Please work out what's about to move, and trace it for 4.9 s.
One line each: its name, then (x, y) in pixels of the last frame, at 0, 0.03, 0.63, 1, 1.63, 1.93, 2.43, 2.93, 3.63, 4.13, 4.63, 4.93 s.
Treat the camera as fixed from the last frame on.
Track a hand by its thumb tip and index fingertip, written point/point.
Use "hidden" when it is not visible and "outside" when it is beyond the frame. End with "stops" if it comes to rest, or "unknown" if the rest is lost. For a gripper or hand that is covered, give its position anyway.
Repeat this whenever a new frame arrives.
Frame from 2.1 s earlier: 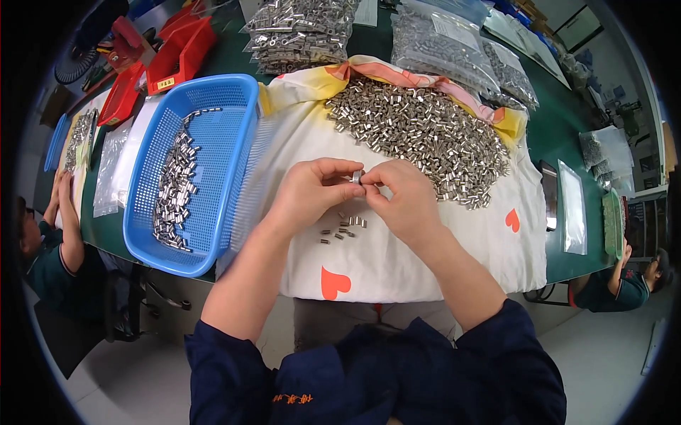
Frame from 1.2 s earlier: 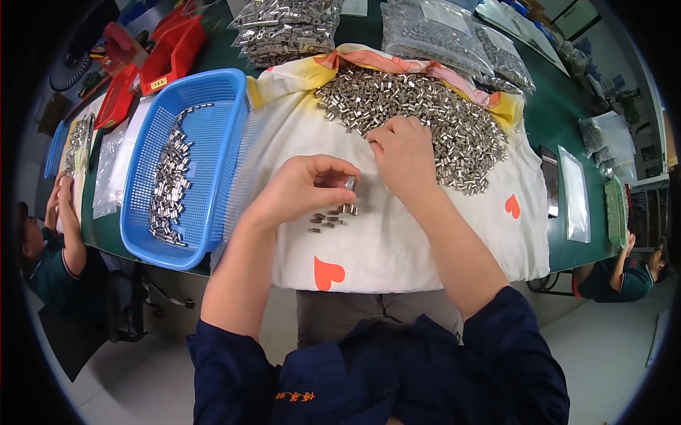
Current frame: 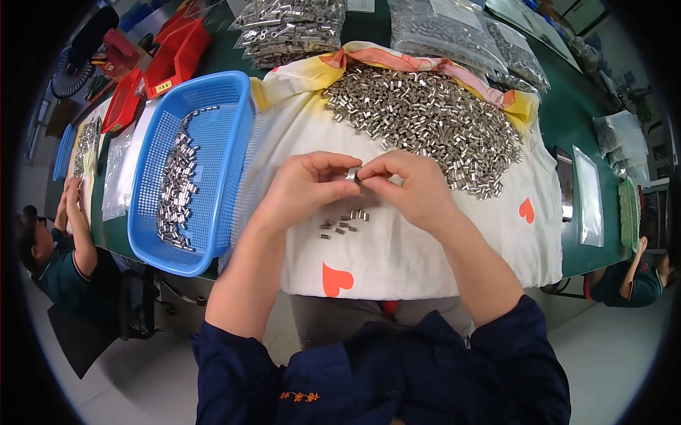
round steel ring gauge: (352, 174) (354, 177) (357, 184) (351, 167) (357, 174) (364, 185) (357, 172) (356, 169) (363, 186) (363, 185) (356, 171) (356, 169)
left hand: (353, 186)/(355, 163) (353, 188)/(356, 164) (355, 200)/(362, 177) (351, 178)/(352, 156) (358, 183)/(359, 161) (364, 199)/(369, 178) (357, 188)/(362, 163) (356, 181)/(356, 158) (362, 198)/(369, 178) (359, 201)/(369, 176) (356, 187)/(361, 163) (356, 180)/(358, 156)
right hand: (368, 181)/(368, 175) (368, 182)/(368, 177) (387, 156)/(387, 152) (374, 170)/(372, 166) (371, 178)/(373, 171) (390, 149)/(391, 142) (389, 155)/(386, 152) (369, 178)/(371, 174) (402, 152)/(402, 149) (391, 163)/(392, 159) (385, 159)/(383, 155) (371, 176)/(370, 170)

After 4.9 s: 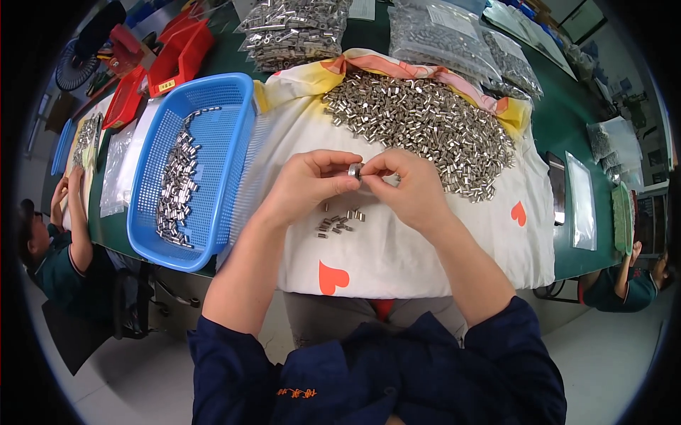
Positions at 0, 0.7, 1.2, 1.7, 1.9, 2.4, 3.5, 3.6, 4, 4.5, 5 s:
round steel ring gauge: (354, 171) (359, 184) (354, 170) (360, 182) (357, 189) (359, 187) (354, 173) (356, 173) (357, 185) (353, 176) (355, 172)
small metal sleeve: hidden (387, 163) (363, 170) hidden hidden hidden hidden hidden hidden hidden hidden
small metal sleeve: hidden hidden hidden hidden hidden (385, 177) (360, 176) hidden hidden hidden hidden
left hand: (355, 181)/(357, 159) (358, 197)/(364, 176) (352, 180)/(357, 159) (355, 193)/(362, 169) (358, 201)/(365, 180) (358, 200)/(366, 178) (354, 183)/(358, 162) (356, 184)/(359, 162) (356, 194)/(361, 173) (352, 186)/(357, 165) (355, 183)/(358, 163)
right hand: (370, 178)/(368, 172) (395, 160)/(395, 156) (371, 174)/(368, 167) (368, 182)/(374, 174) (397, 175)/(399, 163) (392, 171)/(391, 167) (368, 180)/(367, 174) (368, 180)/(366, 174) (381, 176)/(383, 172) (378, 180)/(379, 177) (372, 179)/(371, 172)

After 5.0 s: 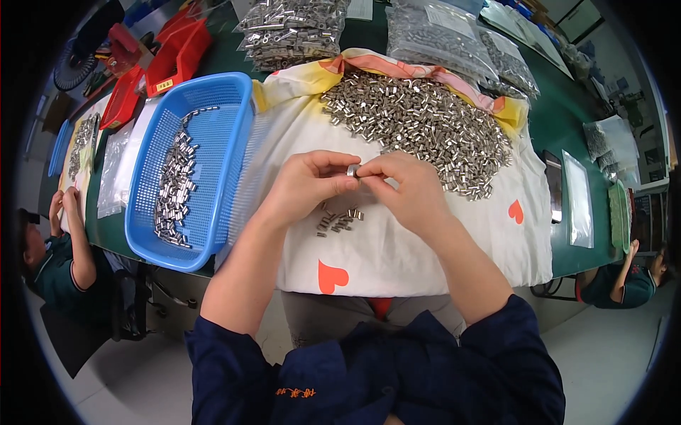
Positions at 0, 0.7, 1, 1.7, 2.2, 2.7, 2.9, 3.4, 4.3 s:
round steel ring gauge: (352, 171) (356, 181) (353, 170) (355, 177) (354, 177) (354, 171) (352, 175) (357, 185) (357, 174)
left hand: (353, 182)/(355, 162) (354, 196)/(362, 176) (352, 180)/(356, 159) (353, 186)/(357, 166) (354, 192)/(359, 169) (354, 181)/(356, 162) (353, 185)/(355, 164) (358, 199)/(364, 178) (354, 184)/(354, 164)
right hand: (369, 178)/(369, 172) (389, 165)/(393, 164) (371, 177)/(368, 171) (369, 181)/(369, 173) (386, 174)/(386, 170) (365, 180)/(365, 174) (369, 182)/(366, 174) (391, 156)/(393, 153) (367, 182)/(368, 177)

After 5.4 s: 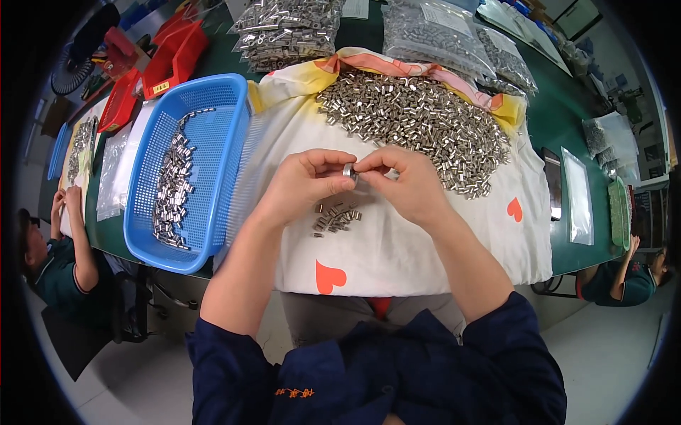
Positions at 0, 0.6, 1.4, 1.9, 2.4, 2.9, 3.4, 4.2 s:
round steel ring gauge: (349, 171) (355, 178) (367, 217) (363, 214) (350, 177) (351, 170) (352, 196) (351, 172)
left hand: (350, 181)/(352, 159) (355, 190)/(356, 170) (361, 232)/(369, 209) (360, 231)/(366, 208) (350, 189)/(355, 165) (349, 183)/(352, 159) (350, 209)/(358, 185) (348, 185)/(353, 161)
right hand: (366, 175)/(363, 170) (370, 182)/(368, 167) (382, 145)/(367, 116) (378, 166)/(379, 160) (376, 163)/(375, 159) (365, 178)/(364, 174) (383, 162)/(381, 154) (364, 178)/(362, 172)

